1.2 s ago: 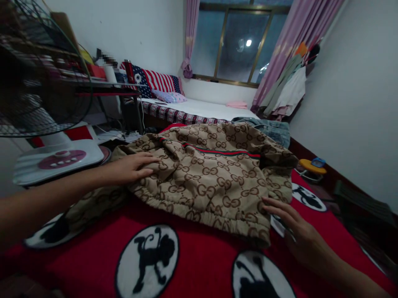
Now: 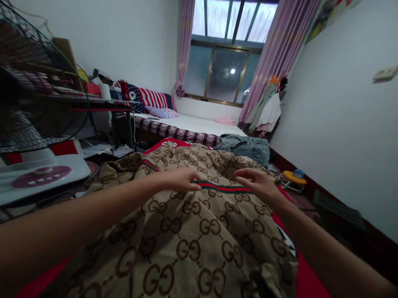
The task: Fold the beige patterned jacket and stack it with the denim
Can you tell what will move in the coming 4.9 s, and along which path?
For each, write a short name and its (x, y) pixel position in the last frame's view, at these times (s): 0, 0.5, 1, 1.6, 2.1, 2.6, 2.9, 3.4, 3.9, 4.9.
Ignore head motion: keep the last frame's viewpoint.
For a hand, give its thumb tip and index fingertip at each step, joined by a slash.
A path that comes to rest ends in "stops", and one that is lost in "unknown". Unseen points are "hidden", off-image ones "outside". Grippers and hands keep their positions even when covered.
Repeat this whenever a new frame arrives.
beige patterned jacket: (196, 215) (199, 206) (196, 201) (184, 207) (184, 207) (182, 205) (184, 206) (187, 211) (191, 216) (200, 193)
left hand: (198, 188)/(198, 185) (201, 183)/(198, 173) (202, 183)/(199, 173) (202, 184)/(199, 175) (146, 186)/(147, 173) (120, 155)/(111, 160) (178, 126)/(186, 123) (148, 189)/(140, 183) (158, 183)/(156, 184) (182, 182)/(179, 168)
right hand: (239, 178)/(236, 175) (248, 163)/(247, 157) (236, 168)/(236, 165) (207, 184)/(208, 177) (208, 183)/(209, 178) (208, 183)/(209, 179) (210, 184)/(210, 179) (207, 181)/(212, 172) (228, 152)/(227, 149) (195, 165)/(206, 149)

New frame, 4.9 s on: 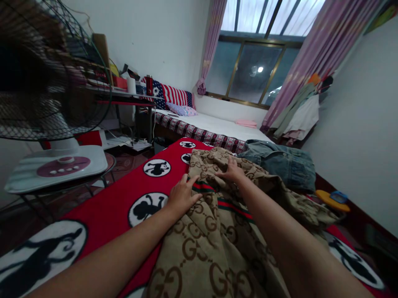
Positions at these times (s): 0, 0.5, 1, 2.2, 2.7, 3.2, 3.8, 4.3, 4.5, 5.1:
beige patterned jacket: (224, 215) (220, 213) (209, 199) (231, 233) (223, 225) (223, 226) (223, 227) (223, 227) (223, 228) (220, 224)
left hand: (200, 194)/(199, 176) (200, 194)/(202, 179) (187, 167)/(191, 155) (157, 260)/(180, 254) (207, 179)/(210, 179) (208, 188)/(211, 187) (205, 190)/(211, 185) (206, 192)/(213, 189) (207, 191)/(213, 190) (206, 190)/(213, 186)
right hand: (216, 173)/(230, 156) (219, 174)/(222, 170) (213, 153)/(222, 140) outside (211, 199)/(209, 203) (210, 205)/(207, 207) stops

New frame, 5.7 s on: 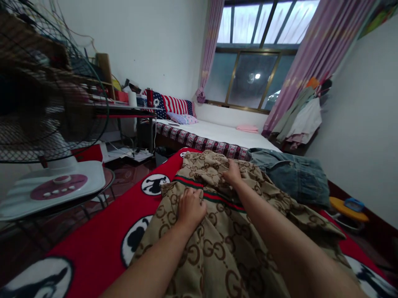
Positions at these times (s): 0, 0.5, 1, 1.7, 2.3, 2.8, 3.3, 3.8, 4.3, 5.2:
beige patterned jacket: (221, 219) (218, 218) (217, 222) (226, 247) (237, 276) (230, 275) outside (239, 262) (232, 244) (229, 228)
left hand: (201, 201)/(203, 195) (201, 201)/(207, 191) (211, 201)/(216, 196) (202, 194)/(207, 187) (201, 283)/(201, 236) (125, 272)/(138, 266) outside/(171, 259) outside (218, 197)/(215, 195) unknown
right hand: (224, 173)/(225, 159) (214, 164)/(216, 163) (212, 175)/(216, 167) outside/(171, 283) (208, 282)/(197, 263) outside unknown

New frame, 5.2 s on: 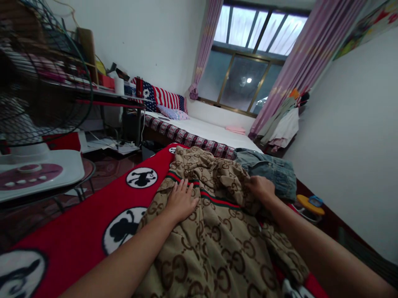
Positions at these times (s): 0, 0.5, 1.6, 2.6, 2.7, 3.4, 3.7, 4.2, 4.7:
beige patterned jacket: (211, 219) (216, 218) (213, 222) (214, 220) (215, 220) (216, 220) (217, 218) (212, 218) (214, 228)
right hand: (249, 181)/(252, 182) (276, 164)/(279, 166) (201, 220)/(205, 216) (216, 233)/(208, 229) (213, 239)/(212, 241) (183, 217)/(191, 198) (183, 219)/(190, 199) (172, 270)/(146, 252) (142, 296)/(134, 297)

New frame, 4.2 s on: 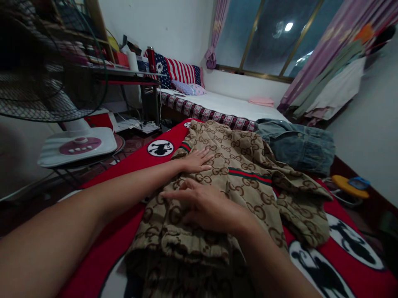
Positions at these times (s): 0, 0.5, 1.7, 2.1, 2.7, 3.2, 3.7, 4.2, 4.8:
beige patterned jacket: (224, 184) (223, 190) hidden (218, 191) (211, 194) (208, 196) (192, 180) (193, 183) (188, 186)
left hand: (211, 168)/(213, 156) (218, 169)/(212, 163) (218, 170)/(215, 159) (225, 172)/(237, 166) (211, 166)/(218, 149) (207, 135)/(216, 132) (173, 122)/(178, 122) (197, 192)/(202, 180) (136, 248)/(177, 244)
right hand: (184, 215)/(163, 200) (162, 228)/(157, 227) unknown

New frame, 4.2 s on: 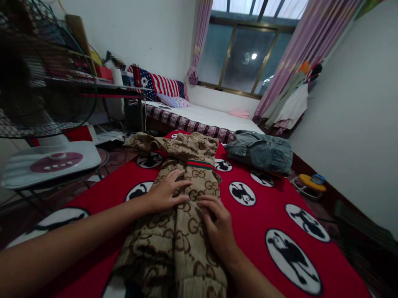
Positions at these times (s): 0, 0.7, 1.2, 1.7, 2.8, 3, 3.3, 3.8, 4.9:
beige patterned jacket: (183, 190) (179, 193) (179, 190) (180, 191) (186, 189) (188, 190) (196, 206) (205, 200) (202, 197)
left hand: (188, 197)/(192, 186) (133, 256)/(173, 244) (131, 261)/(159, 257) unknown
right hand: (204, 208)/(197, 204) (197, 197)/(178, 179) (198, 169)/(194, 165) (181, 202)/(179, 183) (199, 172)/(205, 161) (205, 171)/(207, 161) (218, 188)/(222, 180) (231, 155)/(230, 150) (211, 154)/(214, 147)

